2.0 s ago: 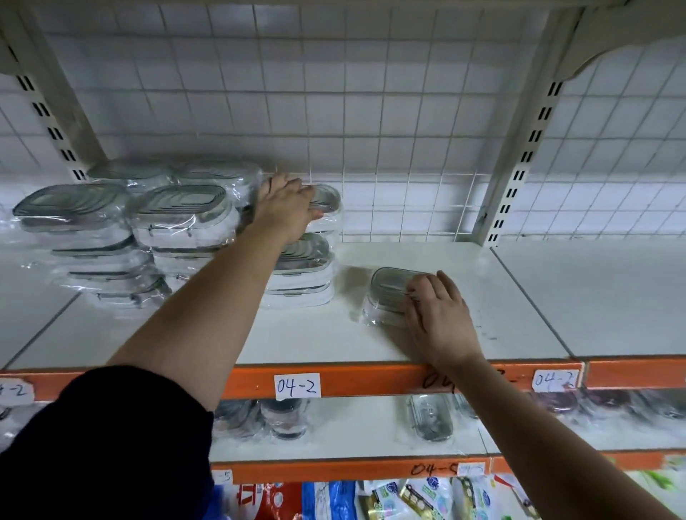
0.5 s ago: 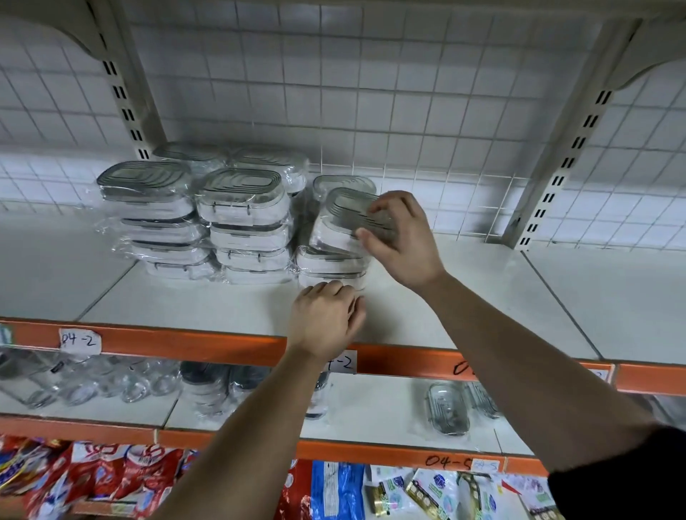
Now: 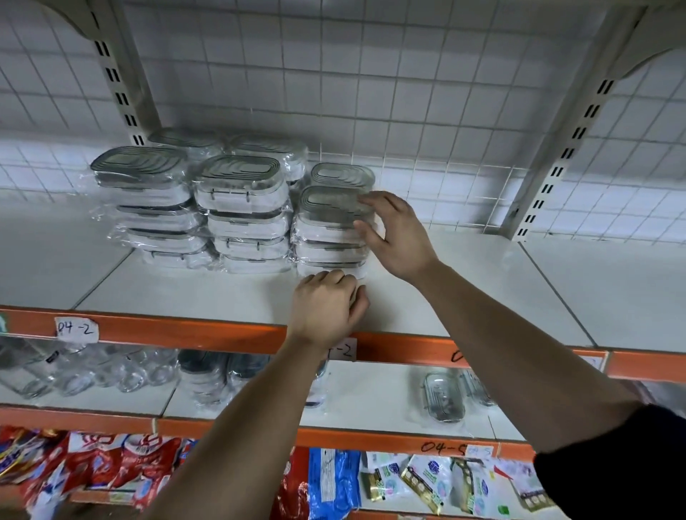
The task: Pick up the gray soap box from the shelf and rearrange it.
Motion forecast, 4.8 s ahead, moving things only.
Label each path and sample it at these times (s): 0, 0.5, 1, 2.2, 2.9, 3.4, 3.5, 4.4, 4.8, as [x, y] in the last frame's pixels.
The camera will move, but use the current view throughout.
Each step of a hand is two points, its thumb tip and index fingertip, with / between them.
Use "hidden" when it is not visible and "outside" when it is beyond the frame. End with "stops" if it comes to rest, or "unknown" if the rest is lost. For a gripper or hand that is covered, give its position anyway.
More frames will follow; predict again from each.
gray-lidded soap box: hidden hidden [379, 359] [356, 350] [414, 423] [447, 410] [449, 382] [408, 300] [393, 194]
gray-lidded soap box: [443, 396] [443, 396] [443, 396] [441, 395] [501, 450] [582, 458] [581, 434] [484, 299] [429, 279]
left hand: [355, 285]/[344, 299] [409, 332]/[397, 334] [411, 440]/[401, 443] [372, 367]/[359, 358] [432, 460]/[411, 431] [462, 466]/[444, 420] [461, 434]/[445, 391] [425, 318]/[396, 276] [409, 219]/[380, 162]
right hand: [356, 221]/[359, 203] [493, 314]/[485, 304] [477, 438]/[472, 427] [429, 404]/[440, 394] [490, 471]/[495, 449] [568, 478]/[568, 446] [567, 453]/[570, 423] [489, 305]/[484, 294] [433, 280]/[436, 278]

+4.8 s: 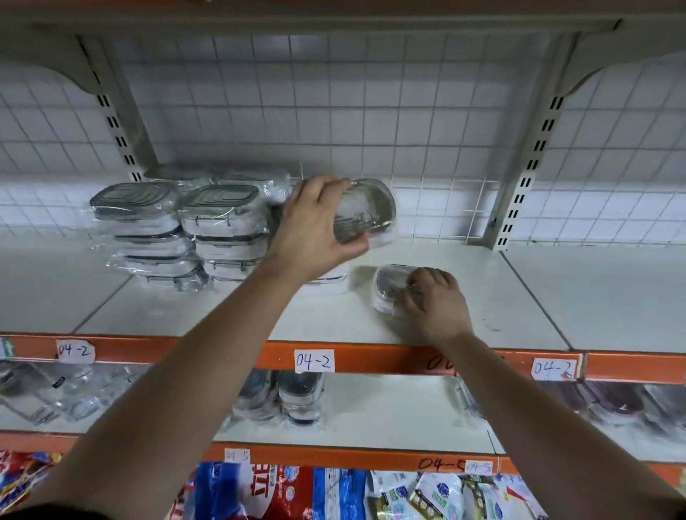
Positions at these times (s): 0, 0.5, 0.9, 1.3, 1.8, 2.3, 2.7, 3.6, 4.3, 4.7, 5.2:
gray-lidded soap box: [359, 212] [327, 183] [329, 188] [328, 186] [321, 180] stops
gray-lidded soap box: [399, 289] [400, 288] [400, 288] [400, 288] [407, 285] [352, 215] [304, 208] [309, 211] stops
gray-lidded soap box: [389, 357] [389, 357] [389, 357] [389, 357] [389, 357] [389, 357] [389, 357] [389, 357] [389, 357] [391, 354] [387, 384]
gray-lidded soap box: [467, 399] [467, 399] [467, 399] [467, 399] [467, 399] [467, 399] [467, 399] [467, 399] [467, 399] [477, 392] [470, 413]
left hand: [367, 234]/[343, 184] [334, 192]/[320, 155] [333, 192]/[326, 173] [316, 188]/[313, 176] [326, 271]/[320, 277] [321, 311]/[315, 326] [322, 312]/[312, 326] [439, 388]/[429, 395] [420, 437]/[411, 427] [402, 378]/[393, 353] [398, 403]/[386, 392]
right hand: [404, 291]/[411, 289] [399, 292]/[406, 287] [400, 290]/[407, 287] [400, 296]/[409, 286] [408, 290]/[420, 284] [356, 224]/[369, 212] [298, 212]/[312, 200] [517, 329]/[507, 323] [481, 445]/[482, 430] [466, 411]/[475, 392] [466, 428]/[477, 420]

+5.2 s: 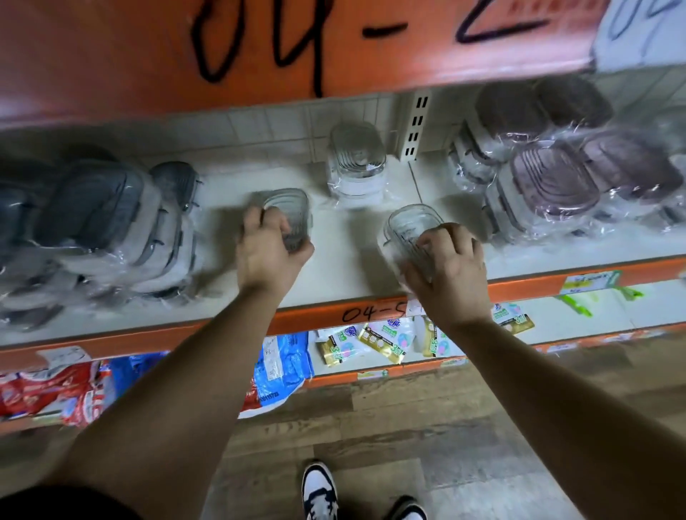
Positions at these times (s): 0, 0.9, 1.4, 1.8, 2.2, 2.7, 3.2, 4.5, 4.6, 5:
gray-lidded soap box: [285, 218] [31, 390] outside outside hidden hidden outside outside stops
gray-lidded soap box: [414, 238] hidden hidden outside outside outside outside hidden hidden hidden

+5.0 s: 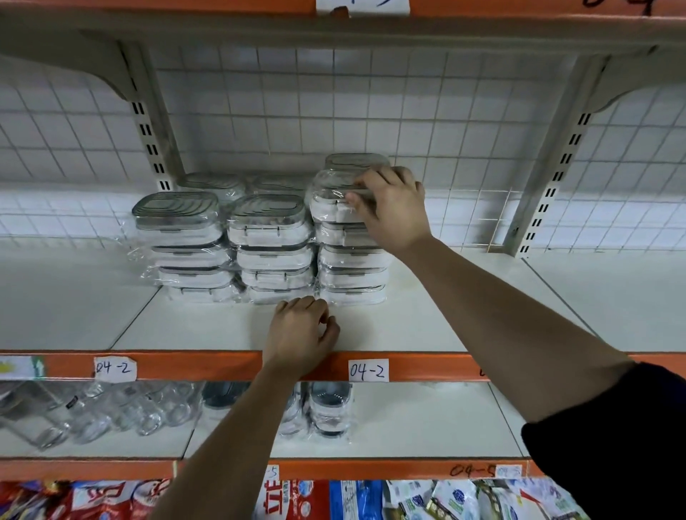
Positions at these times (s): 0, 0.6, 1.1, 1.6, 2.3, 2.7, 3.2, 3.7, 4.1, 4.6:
gray-lidded soap box: hidden hidden [490, 377] [490, 377] [458, 358] [499, 375] [518, 400] [581, 455] outside [552, 388]
gray-lidded soap box: hidden hidden [488, 389] [488, 389] [488, 389] [475, 374] [476, 395] [515, 457] outside [432, 395]
left hand: [330, 318]/[321, 325] [358, 335]/[355, 337] [477, 433]/[469, 436] [449, 436]/[442, 427] [434, 402]/[430, 398] [454, 384]/[450, 364] [457, 401]/[442, 394] [477, 473]/[442, 440] outside/[470, 461] [396, 399]/[361, 349]
right hand: [351, 194]/[358, 185] [456, 228]/[450, 219] [559, 397]/[542, 392] [504, 425]/[495, 415] [442, 360]/[452, 351] [486, 379]/[496, 374] [503, 409]/[510, 402] [549, 463]/[552, 450] [638, 519]/[615, 479] [538, 397]/[520, 361]

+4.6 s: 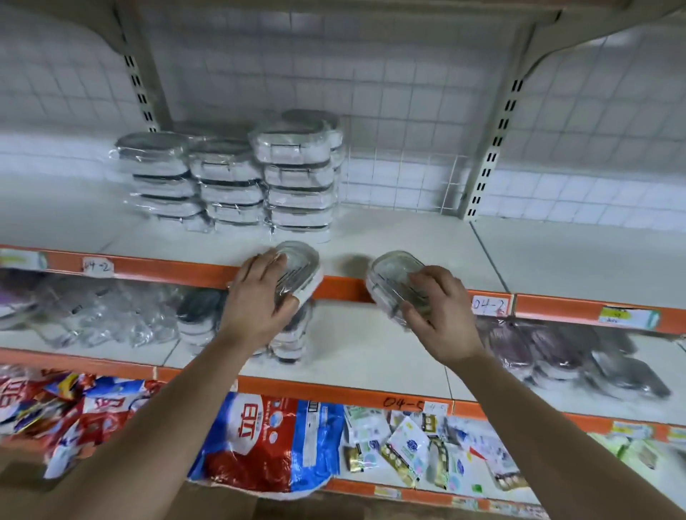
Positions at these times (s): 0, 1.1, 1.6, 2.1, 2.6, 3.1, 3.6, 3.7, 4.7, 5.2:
gray-lidded soap box: [398, 283] [263, 245] [242, 242] [244, 240] [246, 243] [240, 242] [188, 154] [184, 137] [214, 135] [218, 135]
gray-lidded soap box: [296, 272] [177, 153] [216, 108] [245, 122] [243, 115] stops
left hand: [293, 293]/[281, 262] [185, 175]/[180, 145] [222, 114]/[212, 94] [244, 123]/[245, 106] [218, 120]/[219, 114] [177, 187]/[181, 187] [174, 230]/[180, 236] [171, 230]/[177, 237] stops
right hand: [406, 303]/[409, 282] [265, 250]/[284, 241] [250, 251]/[263, 238] [250, 251]/[263, 238] [253, 246]/[261, 235] [242, 245]/[256, 232] [190, 158]/[211, 142] [184, 143]/[202, 124] [207, 129]/[223, 121] [211, 150]/[226, 140]

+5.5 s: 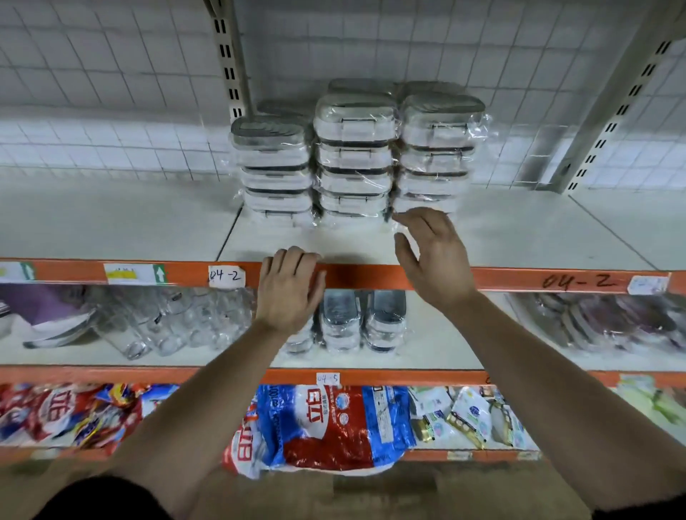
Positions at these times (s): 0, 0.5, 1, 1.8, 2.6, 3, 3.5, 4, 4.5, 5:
blue-gray lidded soap box: [298, 311] [298, 311] [297, 304] [303, 335] [488, 312] [517, 248] [509, 226] [500, 204] [476, 183] [494, 179]
blue-gray lidded soap box: [340, 309] [340, 309] [337, 304] [361, 329] [575, 318] [575, 252] [562, 228] [561, 223] stops
left hand: [318, 269]/[312, 261] [311, 345]/[306, 330] [310, 322]/[297, 311] [314, 356]/[297, 338] [492, 349]/[468, 311] [524, 258]/[496, 242] [512, 262]/[490, 236] [503, 222]/[488, 209] [484, 193]/[468, 182] [513, 198]/[497, 175]
right hand: [403, 232]/[399, 217] [362, 349]/[363, 338] [322, 328]/[337, 319] [352, 348]/[366, 337] [582, 352]/[589, 330] [593, 264]/[585, 253] [569, 224]/[578, 229] [574, 220]/[577, 221] [572, 220]/[575, 221] [565, 228]/[571, 221]

